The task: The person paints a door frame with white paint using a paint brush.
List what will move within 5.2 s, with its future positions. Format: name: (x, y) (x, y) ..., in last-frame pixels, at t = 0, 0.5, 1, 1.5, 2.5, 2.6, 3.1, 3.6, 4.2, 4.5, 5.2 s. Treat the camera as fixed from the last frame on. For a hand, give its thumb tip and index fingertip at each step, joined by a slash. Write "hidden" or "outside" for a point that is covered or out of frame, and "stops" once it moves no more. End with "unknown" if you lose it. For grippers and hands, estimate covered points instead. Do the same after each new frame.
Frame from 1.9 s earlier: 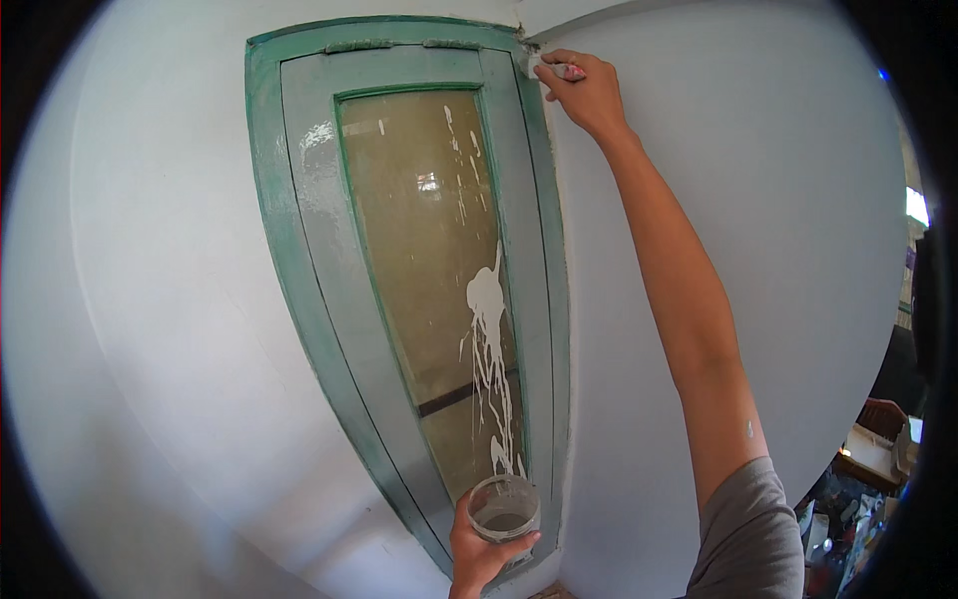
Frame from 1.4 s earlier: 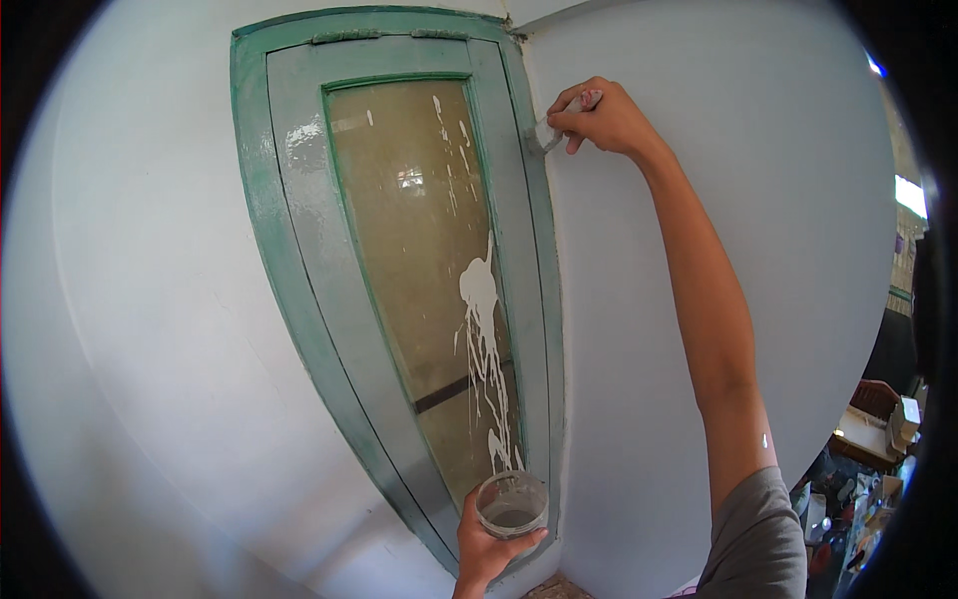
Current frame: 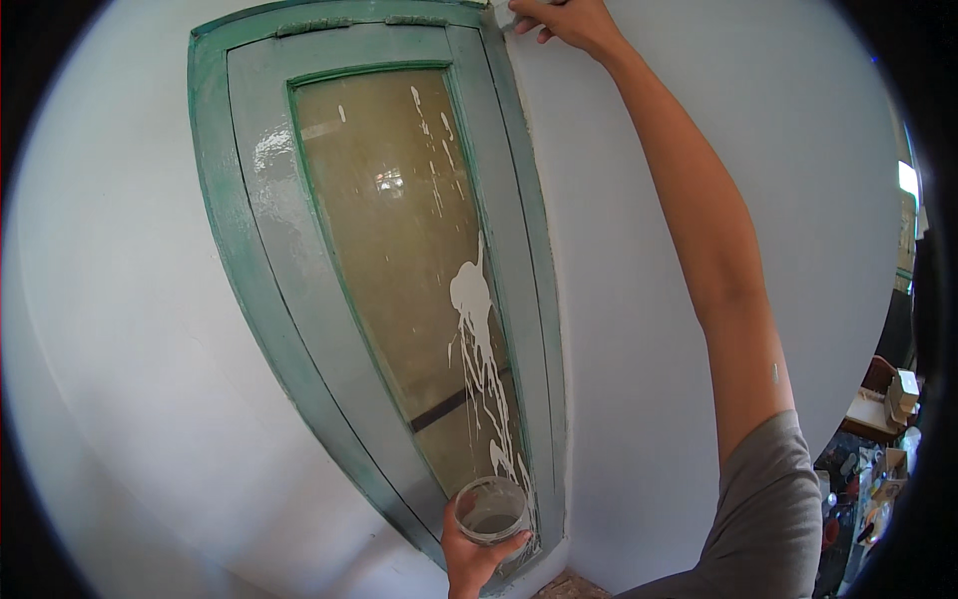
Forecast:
paint brush with red and white handle: (522, 13) (531, 67) (534, 65) (521, 48) (526, 66) (550, 131) (552, 115) (574, 261) (552, 188) (573, 336) (567, 304)
clear plastic paint jar: (491, 509) (504, 509) (504, 520) (517, 527) (508, 531) (514, 533) (520, 536) (511, 536) stops
left hand: (531, 533)/(474, 494) (542, 531)/(487, 491) (540, 541)/(487, 503) (553, 548)/(499, 509) (550, 550)/(489, 516) (554, 552)/(496, 516) (560, 556)/(502, 519) (548, 558)/(492, 520) (547, 560)/(490, 520) stops
right hand: (508, 13)/(510, 17) (518, 60)/(520, 64) (520, 66)/(520, 67) (518, 42)/(520, 48) (522, 62)/(519, 65) (539, 133)/(537, 133) (542, 112)/(543, 117) (561, 250)/(558, 245) (546, 187)/(542, 180) (569, 334)/(566, 331) (560, 303)/(557, 290)

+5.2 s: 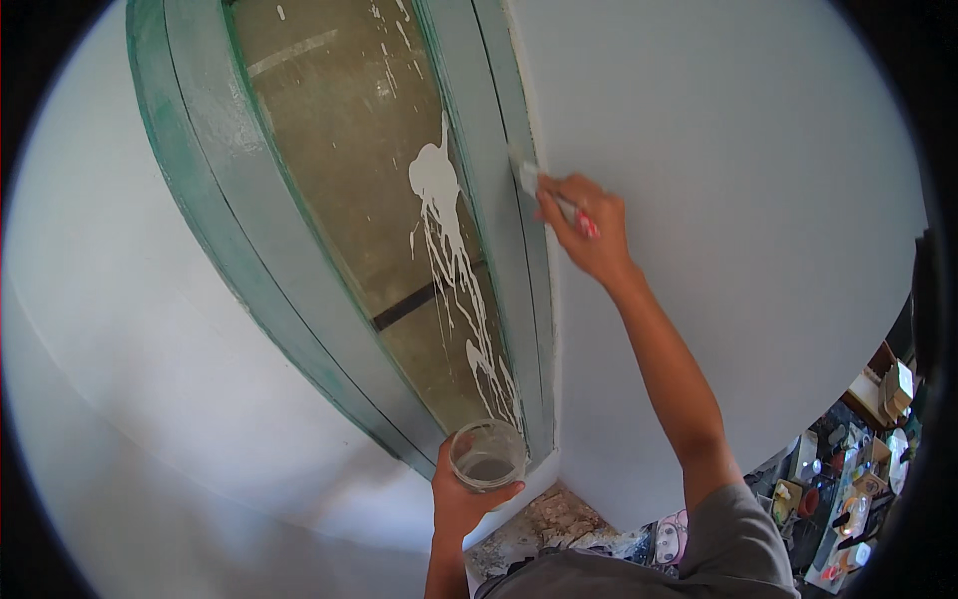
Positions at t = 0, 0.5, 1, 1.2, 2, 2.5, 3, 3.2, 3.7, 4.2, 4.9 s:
paint brush with red and white handle: (551, 195) (537, 53) (544, 139) (558, 277) (572, 340) (578, 157) (578, 267) (572, 179) (567, 315) (561, 243) (571, 162)
clear plastic paint jar: (488, 455) (496, 454) (497, 459) (500, 457) (455, 481) (462, 483) (467, 479) (472, 484) stops
left hand: (522, 486)/(469, 434) (532, 483)/(479, 433) (533, 486)/(481, 441) (534, 484)/(482, 438) (494, 507)/(435, 461) (500, 506)/(441, 464) (505, 505)/(446, 460) (508, 509)/(450, 465) (510, 512)/(452, 469) (517, 506)/(461, 469) (515, 503)/(459, 467)
right hand: (543, 193)/(541, 180) (515, 61)/(517, 65) (535, 139)/(530, 123) (551, 268)/(545, 259) (565, 334)/(562, 328) (558, 163)/(557, 149) (564, 263)/(563, 258) (555, 188)/(552, 178) (559, 315)/(558, 313) (555, 247)/(550, 232) (559, 164)/(555, 158)

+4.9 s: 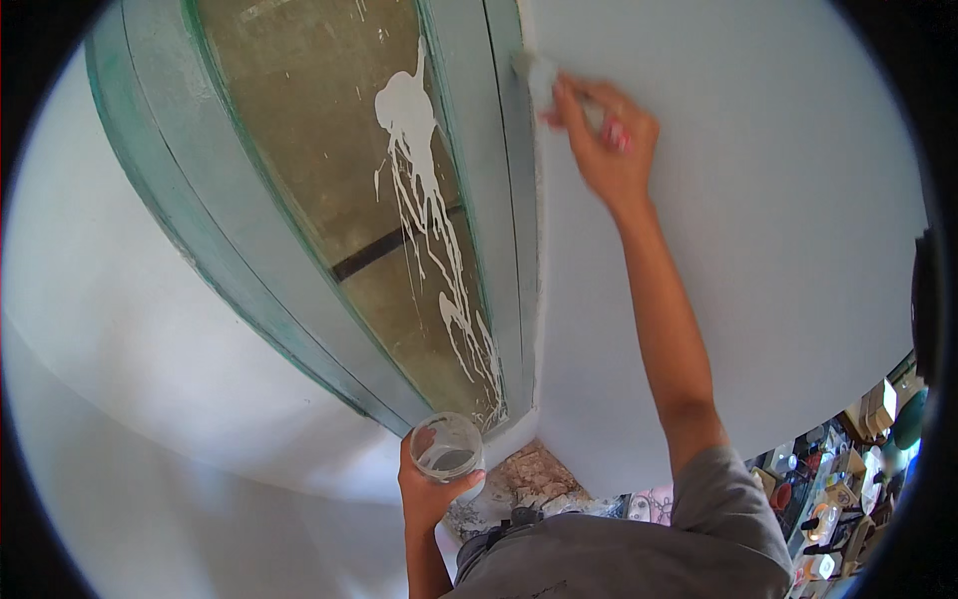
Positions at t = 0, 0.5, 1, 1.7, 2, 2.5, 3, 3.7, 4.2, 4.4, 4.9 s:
paint brush with red and white handle: (570, 100) (554, 152) (559, 118) outside outside (559, 214) hidden (547, 343) (589, 492) (563, 432) (540, 460)
clear plastic paint jar: (446, 449) (456, 446) (450, 445) (448, 447) (446, 449) (456, 454) (435, 457) (457, 476) (459, 500) (475, 481) (515, 451)
left hand: (483, 473)/(427, 428) (492, 474)/(439, 425) (483, 472)/(431, 426) (483, 475)/(434, 427) (480, 475)/(429, 428) (483, 477)/(445, 431) (465, 477)/(421, 437) (487, 508)/(436, 450) (480, 524)/(437, 472) (487, 499)/(448, 453) (528, 458)/(502, 433)
right hand: (556, 102)/(553, 95) (546, 154)/(546, 159) (550, 114)/(547, 100) outside outside (552, 212)/(562, 212) unknown

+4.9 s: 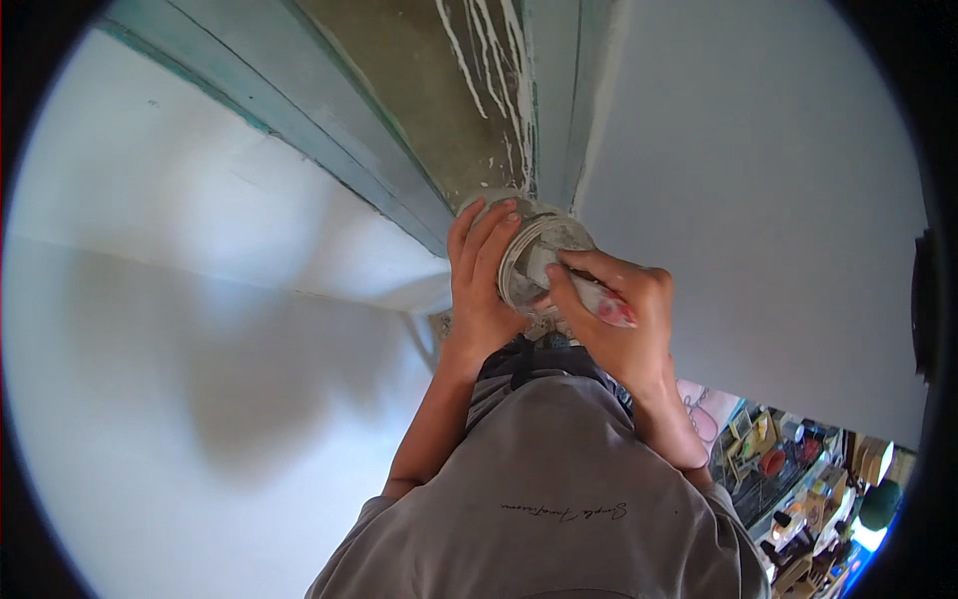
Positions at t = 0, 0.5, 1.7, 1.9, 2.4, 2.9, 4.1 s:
paint brush with red and white handle: (576, 286) (536, 314) (577, 253) (597, 241) (609, 231) (604, 198) (658, 3)
clear plastic paint jar: (534, 255) (502, 280) (518, 223) (537, 212) (547, 205) (526, 192) (463, 244)
left hand: (554, 277)/(518, 213) (530, 303)/(485, 240) (539, 261)/(494, 188) (555, 251)/(515, 176) (562, 243)/(523, 168) (556, 231)/(506, 163) (499, 277)/(438, 222)
right hand: (562, 274)/(569, 259) (512, 294)/(526, 287) (586, 255)/(589, 228) (596, 246)/(602, 216) (607, 231)/(609, 218) (602, 210)/(606, 189) outside

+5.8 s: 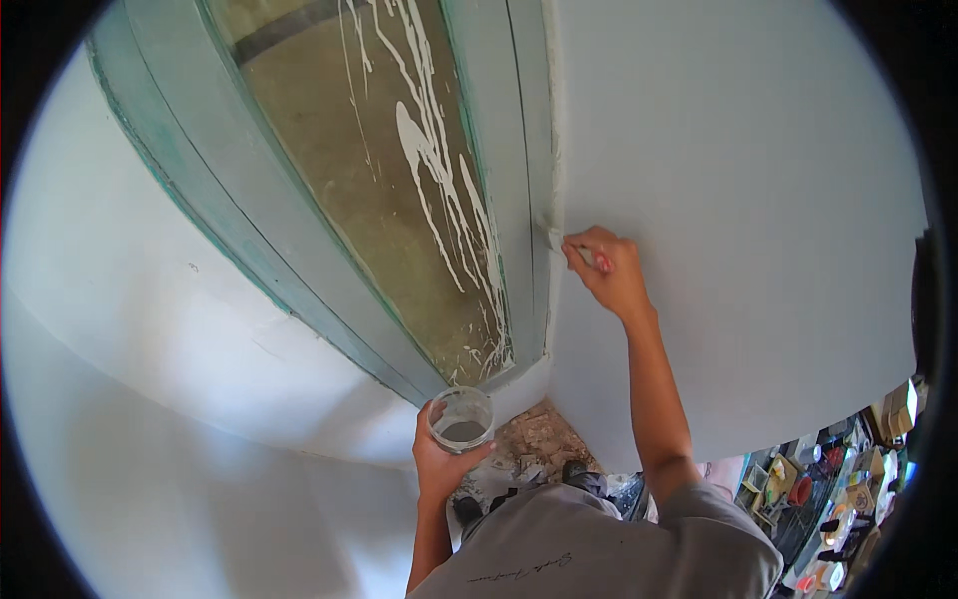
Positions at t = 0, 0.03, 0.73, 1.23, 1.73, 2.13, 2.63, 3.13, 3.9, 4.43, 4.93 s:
paint brush with red and white handle: (575, 249) (576, 243) (578, 185) (580, 189) (580, 187) (566, 328) (556, 389) (542, 422) (528, 458) (539, 479) (532, 493)
clear plastic paint jar: (461, 419) (461, 419) (459, 415) (467, 416) (461, 421) (477, 418) (501, 427) (515, 437) (523, 452) (523, 469) (523, 481)
left hand: (493, 445)/(437, 401) (495, 445)/(439, 400) (494, 441)/(437, 397) (498, 443)/(445, 397) (492, 446)/(439, 403) (504, 446)/(456, 400) (519, 445)/(492, 409) (529, 450)/(510, 424) (532, 463)/(512, 441) (533, 476)/(512, 459) (531, 483)/(512, 471)
right hand: (570, 243)/(571, 235) (571, 237)/(571, 230) (573, 185)/(575, 174) (568, 191)/(570, 183) (572, 193)/(575, 177) (558, 329)/(558, 321) (559, 381)/(559, 381) (539, 425)/(539, 421) (524, 461)/(525, 453) (535, 479)/(533, 472) (527, 492)/(528, 487)

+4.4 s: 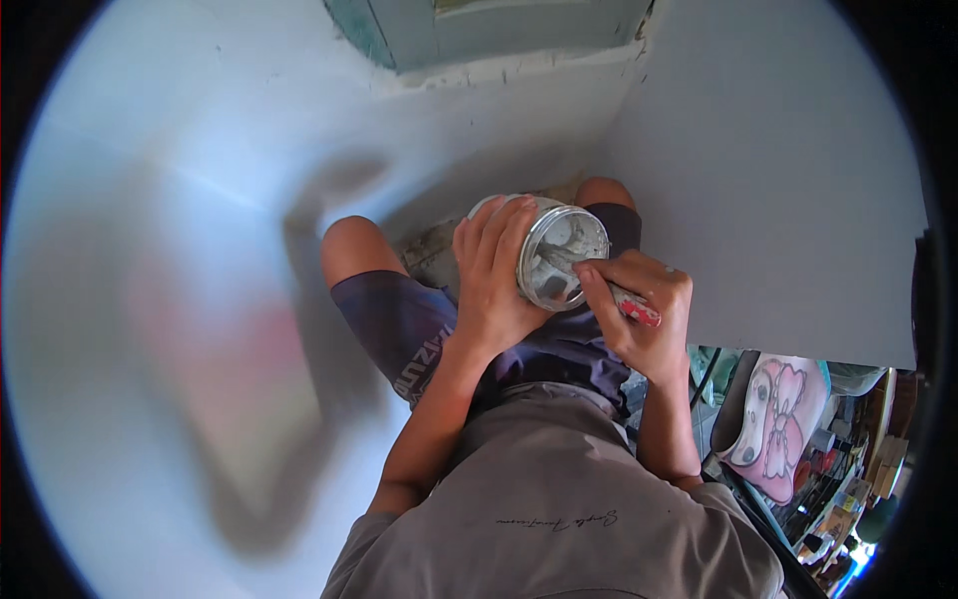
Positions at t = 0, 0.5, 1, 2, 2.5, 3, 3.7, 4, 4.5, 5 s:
paint brush with red and white handle: (599, 285) (568, 322) (578, 299) (639, 167) (697, 96) hidden hidden hidden hidden hidden
clear plastic paint jar: (551, 252) (547, 282) (551, 264) (561, 144) (596, 78) (579, 93) (562, 113) (559, 115) (567, 125) (572, 126)
left hand: (564, 283)/(534, 206) (559, 299)/(529, 238) (557, 284)/(535, 220) (574, 183)/(539, 105) (621, 130)/(576, 40) (604, 145)/(552, 53) (592, 166)/(535, 74) (587, 165)/(535, 74) (595, 180)/(544, 87) (595, 176)/(546, 82)
right hand: (587, 282)/(585, 260) (554, 317)/(560, 299) (557, 297)/(561, 273) (640, 166)/(640, 158) (697, 105)/(700, 88) unknown

